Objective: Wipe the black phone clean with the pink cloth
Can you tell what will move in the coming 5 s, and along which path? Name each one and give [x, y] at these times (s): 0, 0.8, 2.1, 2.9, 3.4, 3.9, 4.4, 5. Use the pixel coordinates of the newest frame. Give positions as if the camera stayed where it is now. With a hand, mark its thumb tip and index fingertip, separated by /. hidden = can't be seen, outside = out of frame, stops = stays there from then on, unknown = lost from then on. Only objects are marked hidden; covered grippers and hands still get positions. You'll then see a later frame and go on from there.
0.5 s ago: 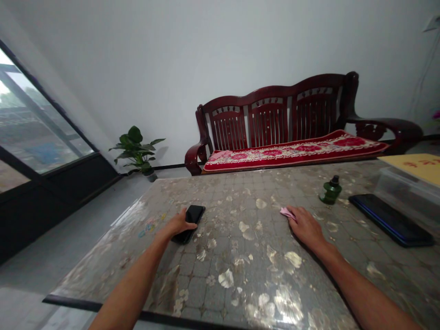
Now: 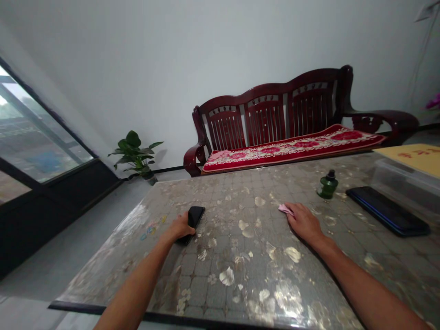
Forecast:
black phone: [191, 223] [196, 218] [264, 218] [259, 215] [256, 214] [255, 221] [260, 224] [262, 225]
pink cloth: [284, 209] [284, 207] [290, 206] [284, 205] [282, 205] [280, 209] [270, 214] [272, 216]
left hand: [193, 232]/[188, 213] [197, 209]/[203, 211] [259, 234]/[260, 206] unknown
right hand: [290, 213]/[284, 206] [289, 211]/[284, 203] [292, 209]/[286, 202] [283, 205]/[279, 199] [281, 206]/[277, 200] [278, 207]/[275, 202] [272, 217]/[266, 209] [273, 218]/[267, 212]

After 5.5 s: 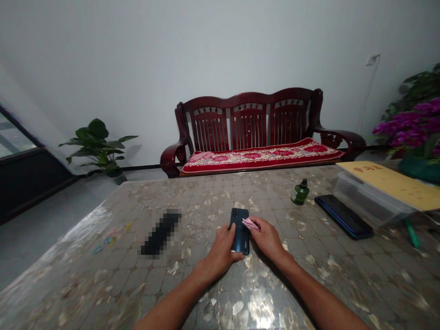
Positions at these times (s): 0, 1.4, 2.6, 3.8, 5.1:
pink cloth: [250, 224] [246, 217] [240, 210] [242, 215] [240, 211]
left hand: [242, 258]/[238, 224] [239, 256]/[239, 238] [240, 255]/[241, 244] stops
right hand: [251, 227]/[246, 219] [244, 216]/[244, 216] [245, 214]/[240, 216] [246, 218]/[242, 220] [244, 213]/[240, 215]

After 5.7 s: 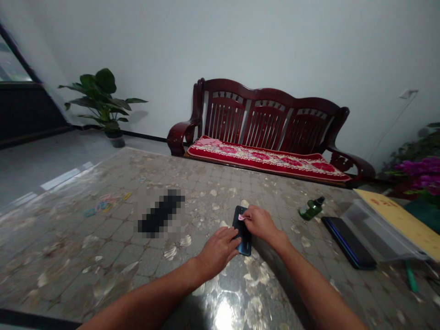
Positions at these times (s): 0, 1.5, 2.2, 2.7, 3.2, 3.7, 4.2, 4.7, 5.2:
black phone: [242, 230] [243, 230] [242, 229] [243, 228] [242, 230] [239, 230] [239, 216] stops
pink cloth: [242, 217] [246, 221] [248, 217] [261, 222] [264, 221] [265, 221] [264, 221] [260, 220] [258, 218]
left hand: [239, 251]/[242, 243] [239, 250]/[242, 243] [237, 251]/[241, 242] [235, 248]/[242, 239] [231, 219]/[255, 224] [225, 220]/[247, 214] [223, 222]/[226, 209] [219, 224]/[235, 211] [224, 226]/[235, 211]
right hand: [247, 217]/[242, 219] [250, 224]/[243, 226] [251, 221]/[244, 221] [257, 217]/[254, 216] [262, 217]/[259, 213] [263, 215]/[259, 212] [261, 216]/[258, 213] [258, 216]/[255, 215] [256, 214]/[253, 214]

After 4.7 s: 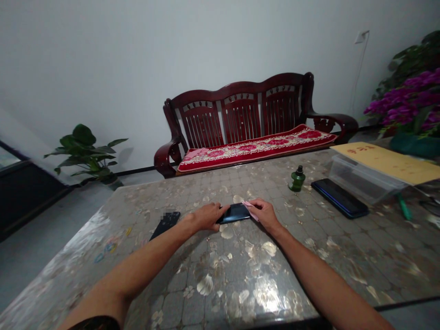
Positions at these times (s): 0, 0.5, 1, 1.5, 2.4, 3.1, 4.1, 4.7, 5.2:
pink cloth: [250, 208] [249, 207] [247, 205] [238, 212] [234, 211] [245, 196] [239, 190] [240, 192] [244, 195]
left hand: [217, 226]/[228, 208] [221, 226]/[228, 208] [226, 230]/[229, 211] [228, 233]/[228, 213] [229, 235]/[228, 217] [228, 228]/[226, 214] [226, 215]/[228, 214] [221, 215]/[226, 221] [220, 196]/[231, 214]
right hand: [246, 205]/[246, 205] [245, 204]/[244, 205] [244, 203]/[243, 205] [242, 214]/[237, 216] [238, 209]/[234, 212] [244, 197]/[242, 196] [238, 190]/[237, 188] [236, 193]/[235, 191] [241, 195]/[244, 196]

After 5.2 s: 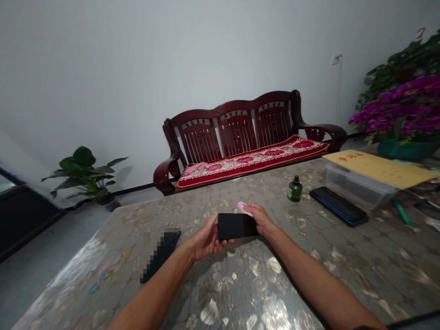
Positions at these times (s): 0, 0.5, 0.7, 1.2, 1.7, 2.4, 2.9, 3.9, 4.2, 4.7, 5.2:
black phone: [238, 225] [224, 218] [225, 220] [230, 228] [227, 228] [231, 228] [226, 224] [233, 233] stops
pink cloth: [244, 208] [244, 211] [244, 212] [244, 215] [224, 214] [229, 210] [213, 245] [242, 221] [242, 226] [243, 225] [244, 220]
left hand: [220, 211]/[233, 229] [242, 229]/[237, 213] [242, 234]/[239, 217] [242, 240]/[238, 226] [233, 239]/[230, 227] [234, 241]/[233, 232] [233, 238]/[232, 233] [238, 245]/[224, 229] [239, 244]/[224, 230] [239, 243]/[225, 229] [236, 244]/[227, 226]

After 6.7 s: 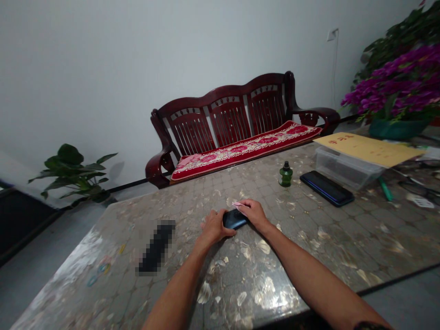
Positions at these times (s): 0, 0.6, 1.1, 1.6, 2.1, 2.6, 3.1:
pink cloth: [239, 204] [239, 204] [232, 216] [233, 213] stops
right hand: [237, 206]/[235, 206] [237, 204]/[236, 205] [236, 216]/[231, 219] [237, 215]/[232, 217] stops

